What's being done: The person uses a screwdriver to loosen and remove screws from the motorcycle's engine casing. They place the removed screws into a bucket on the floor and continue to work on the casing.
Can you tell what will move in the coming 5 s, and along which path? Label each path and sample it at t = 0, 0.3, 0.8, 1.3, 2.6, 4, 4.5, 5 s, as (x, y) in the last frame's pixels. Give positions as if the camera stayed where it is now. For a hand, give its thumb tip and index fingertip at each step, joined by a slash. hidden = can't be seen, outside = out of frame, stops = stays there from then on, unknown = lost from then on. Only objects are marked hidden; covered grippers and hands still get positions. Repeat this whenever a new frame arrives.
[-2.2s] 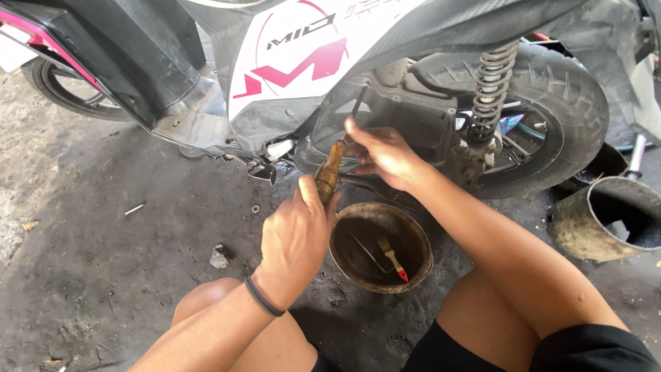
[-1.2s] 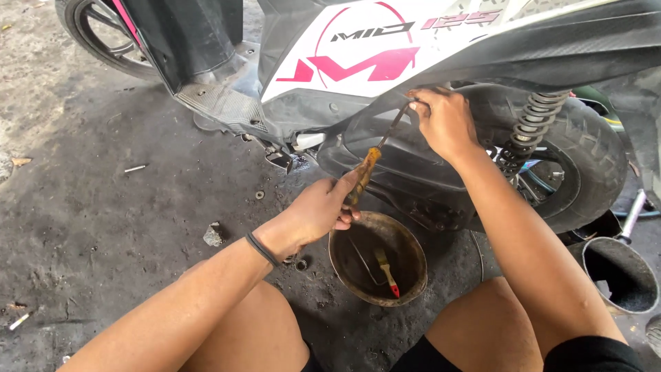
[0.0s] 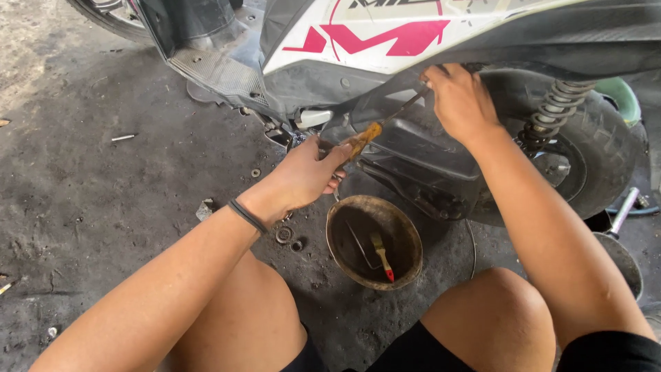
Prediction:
yellow-handled screwdriver: (373, 131) (372, 132) (275, 154) (234, 173) (303, 170) (315, 169) (304, 178) (312, 164)
small dark screw: hidden hidden (360, 140) (306, 200) hidden hidden hidden hidden
left hand: (351, 145)/(340, 159) (344, 148)/(347, 164) (231, 138)/(209, 160) (235, 128)/(213, 149) (324, 141)/(296, 144) (284, 209)/(269, 175) (296, 213)/(282, 206) (305, 187)/(292, 182)
right hand: (439, 86)/(430, 81) (425, 86)/(419, 82) (361, 141)/(363, 135) (300, 203)/(302, 202) (308, 228)/(310, 226) (334, 149)/(333, 157) (315, 150)/(313, 158) (324, 142)/(321, 148)

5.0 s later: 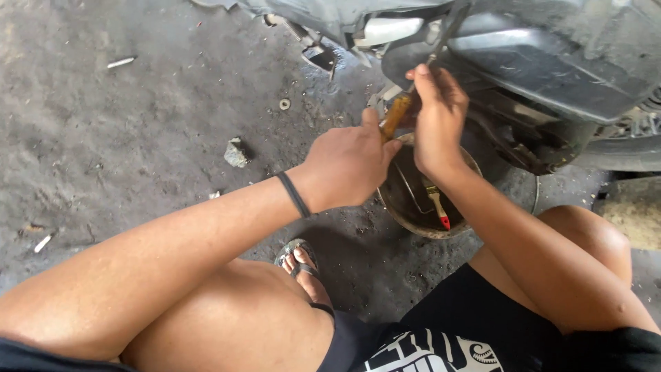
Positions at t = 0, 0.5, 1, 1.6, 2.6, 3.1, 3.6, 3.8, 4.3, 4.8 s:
yellow-handled screwdriver: (402, 104) (415, 87) (423, 70) stops
left hand: (398, 141)/(373, 131) (408, 125)/(381, 122) (421, 99)/(397, 99) (425, 96)/(401, 104) (426, 104)/(395, 87) (429, 104)/(405, 100) (428, 106)/(409, 103) (431, 107)/(410, 99) (428, 106)/(408, 104) (427, 105)/(405, 100)
right hand: (419, 70)/(411, 79) (434, 55)/(421, 58) (439, 39)/(430, 36) (442, 44)/(432, 34) stops

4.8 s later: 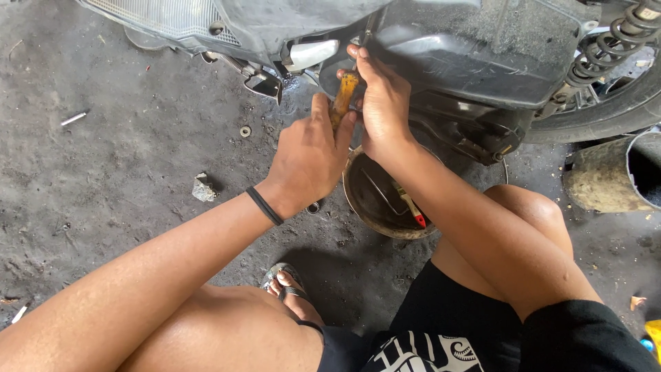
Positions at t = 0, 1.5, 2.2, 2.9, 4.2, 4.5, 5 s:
yellow-handled screwdriver: (348, 83) (341, 66) (336, 76) (328, 88) (346, 72) (348, 74) (361, 81)
left hand: (352, 116)/(333, 113) (325, 60)/(314, 109) (311, 66)/(339, 115) (318, 126)/(317, 71) (355, 101)/(323, 91) (357, 101)/(331, 103) (368, 130)/(344, 107)
right hand: (357, 56)/(348, 48) (347, 67)/(330, 69) (338, 69)/(330, 78) (334, 48)/(334, 79) (356, 70)/(333, 72) (360, 70)/(335, 77) (367, 73)/(343, 72)

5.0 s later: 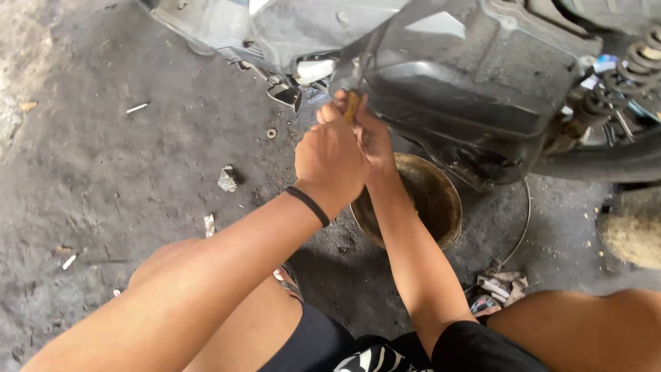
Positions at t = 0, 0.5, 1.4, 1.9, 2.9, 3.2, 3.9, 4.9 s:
yellow-handled screwdriver: (352, 103) (344, 100) (334, 104) (338, 102) (326, 102) (325, 97) (330, 112) (335, 104)
left hand: (354, 148)/(333, 125) (348, 138)/(335, 145) (314, 135)/(310, 139) (326, 140)/(311, 141) (298, 155)/(287, 106) (302, 142)/(277, 112) (326, 161)/(303, 121) (332, 136)/(302, 127)
right hand: (359, 97)/(339, 94) (359, 98)/(343, 95) (346, 98)/(334, 94) (352, 99)/(334, 83) (337, 94)/(330, 90) (341, 99)/(333, 91) (340, 94)/(337, 95) (343, 100)/(329, 96)

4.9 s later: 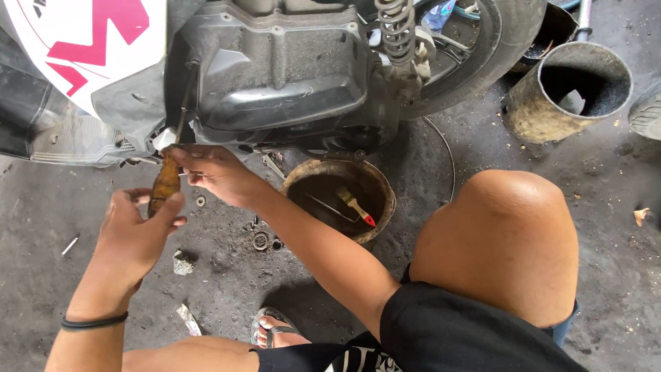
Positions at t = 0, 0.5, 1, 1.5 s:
yellow-handled screwdriver: (170, 163) (177, 166) (174, 175) (165, 178)
left hand: (176, 192)/(154, 197) (174, 207)/(159, 200) (194, 207)/(157, 199) (172, 211)/(147, 203)
right hand: (176, 156)/(166, 158) (169, 150)/(176, 165) (173, 160)/(176, 161) (163, 163)/(168, 168)

